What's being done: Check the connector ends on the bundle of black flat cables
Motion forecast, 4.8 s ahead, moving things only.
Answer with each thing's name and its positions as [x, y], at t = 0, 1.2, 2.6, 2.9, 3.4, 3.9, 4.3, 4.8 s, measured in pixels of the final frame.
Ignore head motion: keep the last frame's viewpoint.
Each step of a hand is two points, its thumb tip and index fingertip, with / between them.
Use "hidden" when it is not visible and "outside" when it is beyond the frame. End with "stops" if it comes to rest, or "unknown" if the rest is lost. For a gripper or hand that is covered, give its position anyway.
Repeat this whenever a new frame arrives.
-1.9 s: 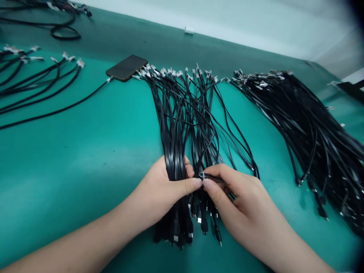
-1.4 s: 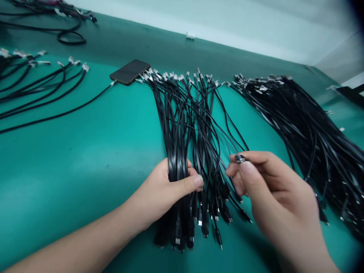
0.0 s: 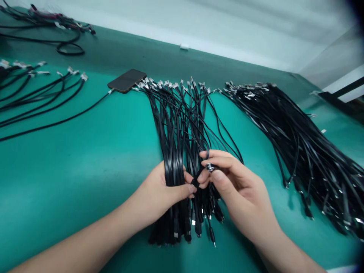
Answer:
small metal clippers: [212, 168] [203, 177] [210, 168] [221, 167] [189, 202] [205, 170] [210, 168] [207, 175]
left hand: [200, 187]/[189, 177] [201, 185]/[181, 170] [197, 185]/[182, 173] [191, 175]/[188, 170] [195, 176]/[184, 167] [200, 188]/[188, 176] [202, 186]/[187, 172] [199, 189]/[181, 171]
right hand: [212, 168]/[205, 167] [203, 178]/[198, 183] [211, 171]/[208, 176] [221, 172]/[214, 168] [190, 197]/[189, 210] [206, 167]/[199, 169] [211, 165]/[203, 170] [205, 175]/[201, 181]

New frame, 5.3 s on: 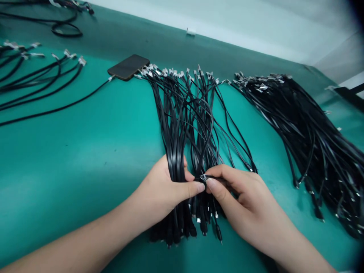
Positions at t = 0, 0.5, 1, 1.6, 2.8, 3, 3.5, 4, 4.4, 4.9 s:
small metal clippers: [207, 178] [206, 181] [208, 179] [207, 179] [217, 171] [212, 178] [208, 179] [207, 180] [244, 160] [202, 186]
left hand: [206, 186]/[187, 167] [206, 189]/[188, 169] [206, 190]/[188, 169] [206, 185]/[188, 168] [204, 185]/[188, 167] [203, 186]/[190, 171] [204, 185]/[191, 173] [203, 186]/[192, 175] [202, 173]/[197, 170] [194, 180]/[198, 163]
right hand: [205, 178]/[205, 190] [206, 181]/[205, 193] [209, 178]/[207, 190] [206, 178]/[206, 193] [214, 174]/[209, 171] [212, 181]/[208, 182] [211, 182]/[205, 182] [210, 181]/[205, 184] [242, 165]/[231, 156] [203, 184]/[201, 199]

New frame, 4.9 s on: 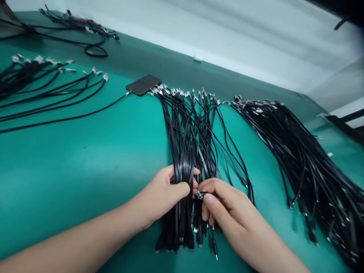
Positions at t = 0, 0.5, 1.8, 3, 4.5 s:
small metal clippers: [202, 196] [212, 189] [204, 196] [200, 198] [197, 200]
left hand: [195, 189]/[199, 174] [198, 176]/[192, 182] [196, 184]/[192, 178] [197, 181]/[193, 178] [198, 187]/[187, 181]
right hand: [203, 193]/[200, 207] [211, 186]/[206, 199] [204, 193]/[198, 205] [201, 195]/[203, 212] [198, 200]/[194, 208]

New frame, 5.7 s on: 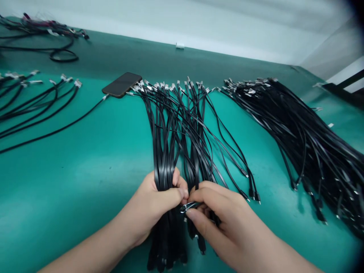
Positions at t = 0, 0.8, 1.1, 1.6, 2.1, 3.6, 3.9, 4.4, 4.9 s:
left hand: [190, 192]/[176, 188] [190, 189]/[175, 186] [188, 194]/[175, 187] [182, 198]/[175, 186] [190, 188]/[176, 184] [184, 192]/[176, 183] [187, 190]/[174, 185] [183, 189]/[175, 184] [183, 194]/[176, 184]

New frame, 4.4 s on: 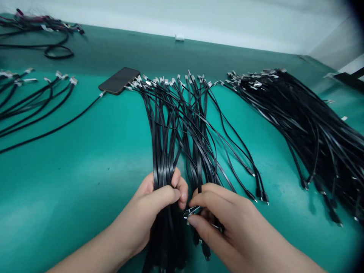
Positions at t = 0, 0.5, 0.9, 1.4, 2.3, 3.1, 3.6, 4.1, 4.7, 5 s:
bundle of black flat cables: [163, 169] [163, 172] [163, 172] [162, 173] [164, 172] [167, 173] [168, 174] stops
small metal clippers: [192, 212] [194, 210] [200, 199] [204, 189] [201, 192] [202, 192] [202, 194] stops
left hand: [185, 192]/[177, 187] [186, 197]/[177, 187] [192, 189]/[177, 187] [198, 188]/[177, 190] [196, 191]/[176, 192] [194, 192]/[179, 200] [195, 194]/[182, 198] [197, 197]/[182, 196] [197, 199]/[183, 198] [199, 195]/[184, 197]
right hand: [192, 215]/[188, 220] [196, 209]/[191, 218] [203, 193]/[201, 206] [208, 196]/[201, 193] [206, 200]/[200, 205] [215, 204]/[201, 209] [216, 201]/[202, 206] [224, 203]/[207, 216] [228, 202]/[202, 207] [230, 205]/[204, 211]

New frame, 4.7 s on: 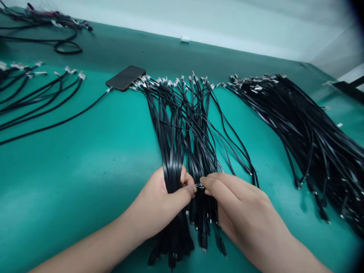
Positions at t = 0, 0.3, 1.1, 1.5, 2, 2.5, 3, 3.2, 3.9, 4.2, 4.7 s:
small metal clippers: [201, 186] [200, 187] [204, 179] [204, 184] [202, 185] [201, 185] [202, 186] [208, 180] [217, 178] [197, 184] [197, 195]
left hand: [197, 189]/[184, 187] [199, 186]/[185, 186] [199, 186]/[186, 186] [197, 181]/[184, 185] [197, 182]/[184, 186] [196, 181]/[184, 187] [197, 183]/[185, 188] [198, 185]/[187, 187] [198, 180]/[191, 179] [194, 175]/[190, 186] [191, 177]/[188, 179]
right hand: [225, 194]/[201, 197] [226, 196]/[203, 200] [212, 189]/[201, 187] [208, 191]/[209, 204] [207, 193]/[205, 201] [215, 193]/[200, 191] [221, 193]/[202, 191] [218, 186]/[205, 183] [226, 177]/[211, 171] [207, 186]/[196, 178] [203, 196]/[193, 199]

